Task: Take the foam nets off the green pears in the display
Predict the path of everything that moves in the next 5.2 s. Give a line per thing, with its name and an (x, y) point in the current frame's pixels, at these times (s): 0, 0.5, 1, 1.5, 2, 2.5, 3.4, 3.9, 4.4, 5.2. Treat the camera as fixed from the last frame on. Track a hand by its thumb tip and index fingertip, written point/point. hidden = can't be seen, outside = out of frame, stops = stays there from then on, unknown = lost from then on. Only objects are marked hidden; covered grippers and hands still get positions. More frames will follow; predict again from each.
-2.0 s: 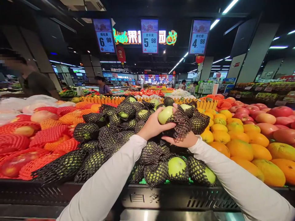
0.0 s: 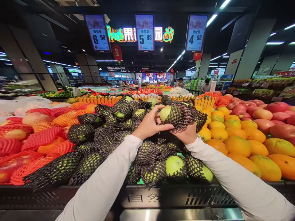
green pear: (168, 114) (173, 113) (165, 115) (158, 111) (166, 115) (165, 118) (141, 87) (145, 95) hidden hidden
black foam net: (180, 117) (179, 113) (177, 119) (167, 114) (171, 113) (171, 118) (143, 85) hidden hidden hidden
left hand: (173, 127)/(167, 109) (164, 112)/(161, 108) (171, 121)/(169, 113) (164, 113)/(160, 108) (172, 126)/(166, 106) (174, 133)/(168, 103) (146, 92)/(138, 82) (150, 101)/(150, 97) (157, 98)/(154, 94) (154, 105)/(152, 97)
right hand: (165, 126)/(167, 121) (168, 121)/(171, 114) (164, 129)/(165, 122) (167, 125)/(179, 103) (164, 134)/(174, 104) (164, 129)/(174, 105) (158, 136)/(161, 120) stops

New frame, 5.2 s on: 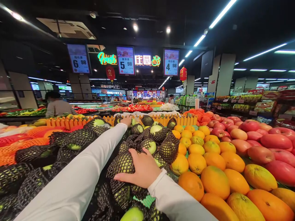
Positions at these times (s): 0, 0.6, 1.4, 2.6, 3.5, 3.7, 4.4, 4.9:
green pear: hidden hidden (124, 96) (105, 156) (124, 152) (126, 151) (125, 155) (121, 176)
black foam net: hidden hidden (123, 99) (121, 143) (121, 142) (123, 141) (119, 145) (130, 144)
left hand: (133, 127)/(132, 118) (133, 127)/(133, 118) (132, 103)/(121, 93) (127, 160)/(124, 127) (124, 147)/(116, 153) (119, 141)/(118, 145) (125, 149)/(120, 136) (121, 151)/(129, 137)
right hand: (110, 182)/(129, 151) (110, 183)/(129, 152) (115, 179)/(129, 151) (126, 156)/(142, 129) (129, 152)/(144, 131) (131, 151)/(149, 130) (136, 145)/(141, 133) (131, 153)/(140, 131)

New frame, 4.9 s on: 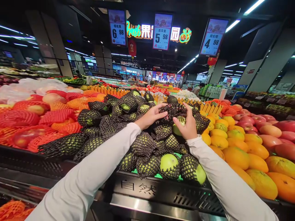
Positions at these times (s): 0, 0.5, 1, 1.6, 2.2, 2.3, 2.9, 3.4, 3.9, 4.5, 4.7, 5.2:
green pear: (179, 126) (179, 126) (178, 126) (176, 126) (176, 126) (176, 126) (176, 126) (176, 126) (174, 112) (157, 106) (148, 100) (154, 107)
black foam net: (173, 111) (172, 111) (170, 111) (178, 107) (169, 114) (167, 116) (178, 124) (188, 131) (189, 117) (178, 109) (174, 106) (173, 117)
left hand: (170, 114)/(171, 106) (170, 113)/(170, 103) (170, 119)/(170, 98) (163, 104)/(164, 100) unknown
right hand: (174, 118)/(182, 103) (178, 116)/(182, 105) (175, 121)/(169, 119) (177, 119)/(178, 104) (168, 121)/(169, 120) (165, 124)/(165, 122) unknown

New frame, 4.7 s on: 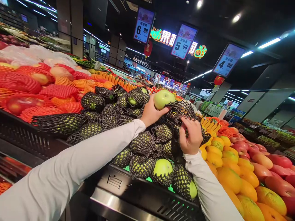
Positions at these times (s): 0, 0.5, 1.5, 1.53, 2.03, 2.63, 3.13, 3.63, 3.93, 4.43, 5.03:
green pear: (164, 100) (172, 109) (170, 106) (170, 106) (176, 121) (177, 126) (179, 121) (186, 122) (182, 124) (184, 123) (180, 118)
black foam net: (183, 113) (178, 123) (175, 120) (174, 120) (183, 122) (179, 121) (179, 118) (185, 118) (181, 113) (183, 114) (180, 123)
left hand: (170, 109)/(161, 95) (174, 119)/(171, 102) (167, 109)/(172, 104) (166, 108)/(172, 104) (170, 123)/(182, 115) (172, 127)/(182, 119) (177, 123)/(180, 114) (180, 118)/(175, 117) (176, 110)/(171, 113) (177, 119)/(181, 111) (177, 130)/(176, 108)
right hand: (183, 126)/(179, 118) (189, 120)/(183, 117) (183, 122)/(179, 122) (183, 122)/(179, 123) (196, 117)/(192, 118) (192, 118)/(189, 116) (164, 135)/(188, 110) (174, 126)/(195, 112) (171, 129)/(193, 115) (172, 128)/(192, 113) (173, 128)/(197, 113)

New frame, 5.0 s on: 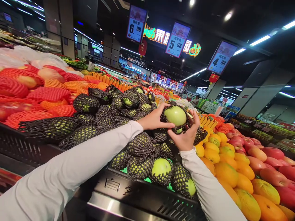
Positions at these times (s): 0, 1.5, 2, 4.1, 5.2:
green pear: (176, 117) (159, 95) (160, 103) hidden hidden
black foam net: (177, 122) (160, 91) (159, 106) hidden hidden
left hand: (174, 129)/(172, 106) (165, 103)/(153, 90) (162, 110)/(156, 95) unknown
right hand: (170, 127)/(193, 111) (155, 141)/(162, 120) (155, 142)/(162, 120) unknown

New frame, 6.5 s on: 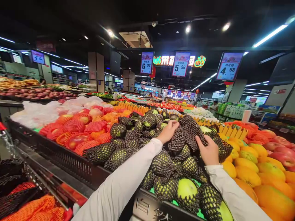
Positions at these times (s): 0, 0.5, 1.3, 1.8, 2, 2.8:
bunch of black foam nets: (187, 134) (192, 137) (209, 135) (197, 132) (199, 134) (213, 128)
left hand: (178, 123)/(178, 123) (184, 139)/(189, 133) (188, 141)/(189, 141) outside outside (203, 148)/(201, 135)
right hand: (197, 137)/(197, 138) (203, 137)/(207, 135) (221, 141)/(224, 134) (198, 141)/(193, 136) (205, 141)/(198, 133) (212, 141)/(215, 142)

